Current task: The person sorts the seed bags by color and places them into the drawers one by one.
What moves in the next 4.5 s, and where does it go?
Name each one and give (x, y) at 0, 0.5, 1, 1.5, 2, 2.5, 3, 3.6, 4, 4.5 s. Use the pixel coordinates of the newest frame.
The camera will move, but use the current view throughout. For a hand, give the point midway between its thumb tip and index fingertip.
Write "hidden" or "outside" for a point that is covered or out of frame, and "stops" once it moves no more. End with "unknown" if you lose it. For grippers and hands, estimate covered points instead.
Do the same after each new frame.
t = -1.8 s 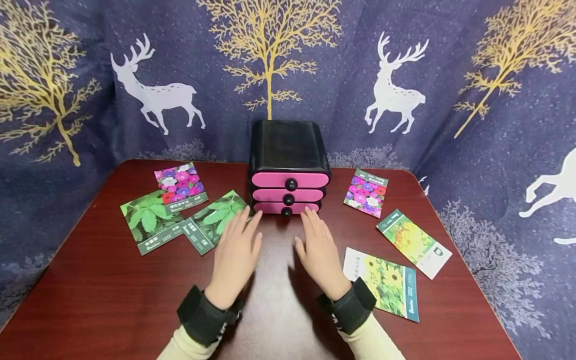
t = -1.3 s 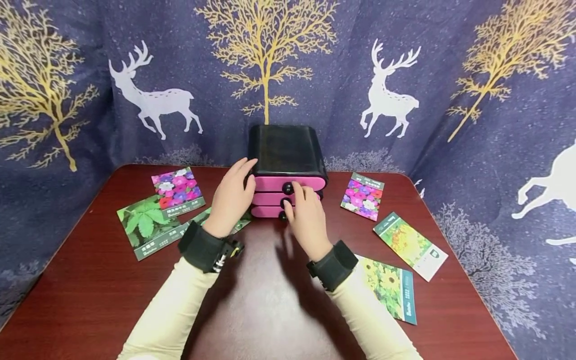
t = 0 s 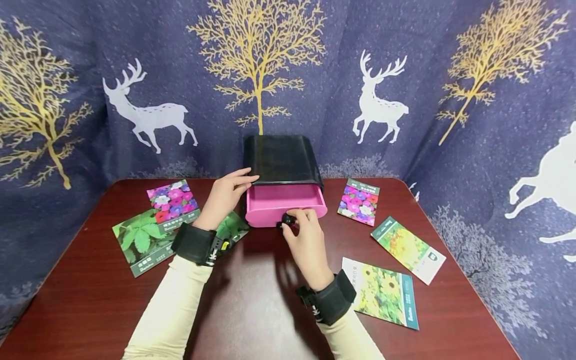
top pink drawer with black knob: (285, 204) (287, 213) stops
sunflower seed packet with teal band: (382, 292) (382, 292) (382, 292) (382, 292) (374, 286) (372, 288) (364, 286) (317, 253) (298, 240) (284, 228)
left hand: (252, 180) (252, 180) (253, 179) (252, 180) (249, 182) (247, 182) (247, 180) (245, 185) (260, 211) (267, 226)
right hand: (284, 220) (285, 243) (284, 253) (297, 252) (371, 272) (372, 281) (377, 278) (336, 252) (313, 234) (307, 217)

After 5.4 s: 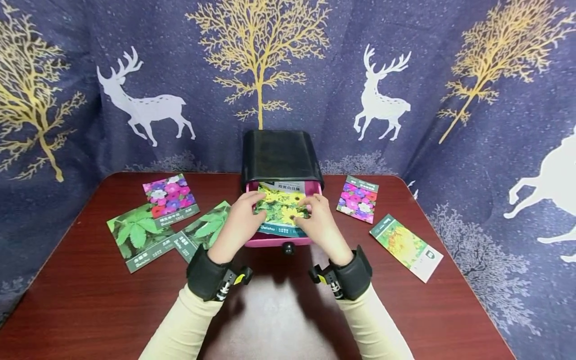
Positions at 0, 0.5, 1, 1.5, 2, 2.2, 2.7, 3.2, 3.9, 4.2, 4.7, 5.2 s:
yellow-orange flower seed packet: (406, 247) (406, 247) (406, 247) (406, 247) (403, 245) (402, 244) (401, 246) (392, 257) (362, 242) (339, 244) (305, 237) (286, 215)
left hand: (264, 204) (265, 208) (268, 220) (271, 219) (288, 239) (293, 249) (289, 256) (289, 257) (291, 259) (289, 257) (281, 230) (268, 219)
right hand: (296, 213) (293, 218) (288, 215) (313, 197) (409, 226) (409, 236) (404, 244) (399, 248) (375, 239) (348, 238) (317, 228) (308, 221)

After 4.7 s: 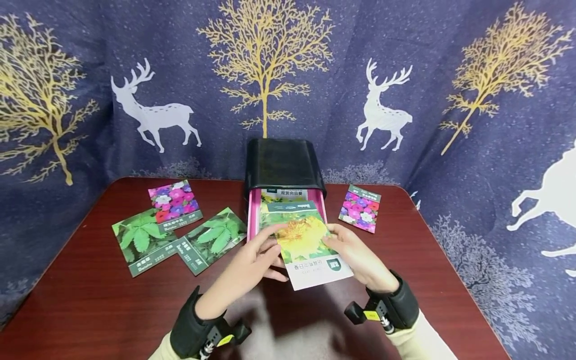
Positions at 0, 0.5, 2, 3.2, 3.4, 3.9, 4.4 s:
top pink drawer with black knob: (286, 200) (286, 200) (286, 200) (286, 200) (286, 200) (289, 224) (289, 223)
yellow-orange flower seed packet: (307, 243) (289, 221) (287, 213) stops
left hand: (284, 236) (271, 224) (275, 221) (247, 185) (240, 176) (246, 175) (248, 176)
right hand: (319, 235) (310, 227) (294, 228) (296, 242) (293, 259) (284, 259) (283, 258)

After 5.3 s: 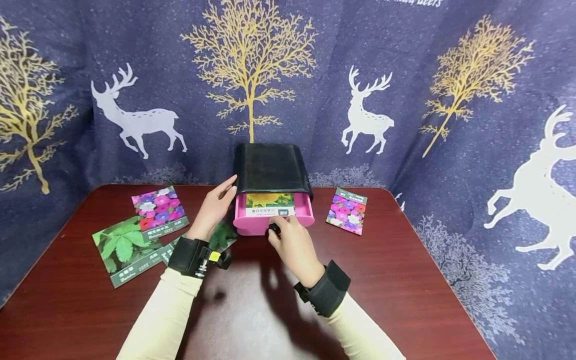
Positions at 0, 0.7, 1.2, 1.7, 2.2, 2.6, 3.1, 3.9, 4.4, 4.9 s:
top pink drawer with black knob: (274, 216) (273, 201) stops
middle pink drawer with black knob: hidden (268, 216) (268, 216) (270, 216) (269, 217) (270, 221) (271, 230) (270, 237) stops
green leaf seed packet: (220, 238) (220, 238) (220, 238) (220, 238) (220, 238) (220, 238) (220, 238) (220, 238) (220, 238) (206, 241)
left hand: (234, 181) (233, 181) (233, 181) (232, 180) (232, 182) (232, 182) (232, 181) (231, 182) (229, 188) (203, 222)
right hand: (268, 229) (268, 206) (270, 203) (270, 220) (270, 220) (270, 229) (273, 249) (273, 270) stops

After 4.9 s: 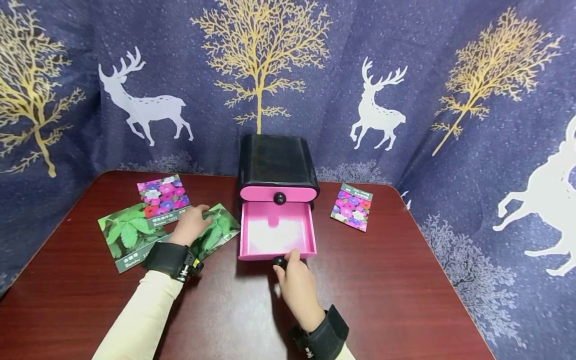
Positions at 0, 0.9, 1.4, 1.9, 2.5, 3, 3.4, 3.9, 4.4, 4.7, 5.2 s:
green leaf seed packet: (212, 232) (212, 251) (190, 258) (198, 249) (246, 259) (269, 245) (273, 235) (278, 225) stops
left hand: (209, 213) (209, 225) (183, 232) (177, 222) (230, 233) (247, 247) (252, 238) (259, 236) (268, 242) (268, 241) (258, 232)
right hand: (280, 264) (280, 264) (280, 265) (282, 260) (265, 264) (292, 244) (289, 241) (290, 235) (281, 237) (280, 239) (286, 251)

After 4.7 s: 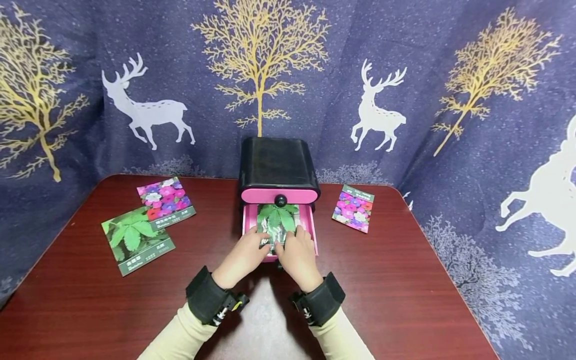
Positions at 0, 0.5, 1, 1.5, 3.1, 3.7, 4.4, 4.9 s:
green leaf seed packet: (137, 240) (137, 240) (137, 240) (140, 237) (117, 245) (139, 222) (196, 223) (254, 253)
left hand: (269, 242) (259, 234) (210, 223) (128, 235) (98, 259) (119, 231) (181, 228) (231, 252)
right hand: (281, 241) (286, 253) (279, 271) (280, 272) (280, 271) (280, 272) (284, 260) (267, 254)

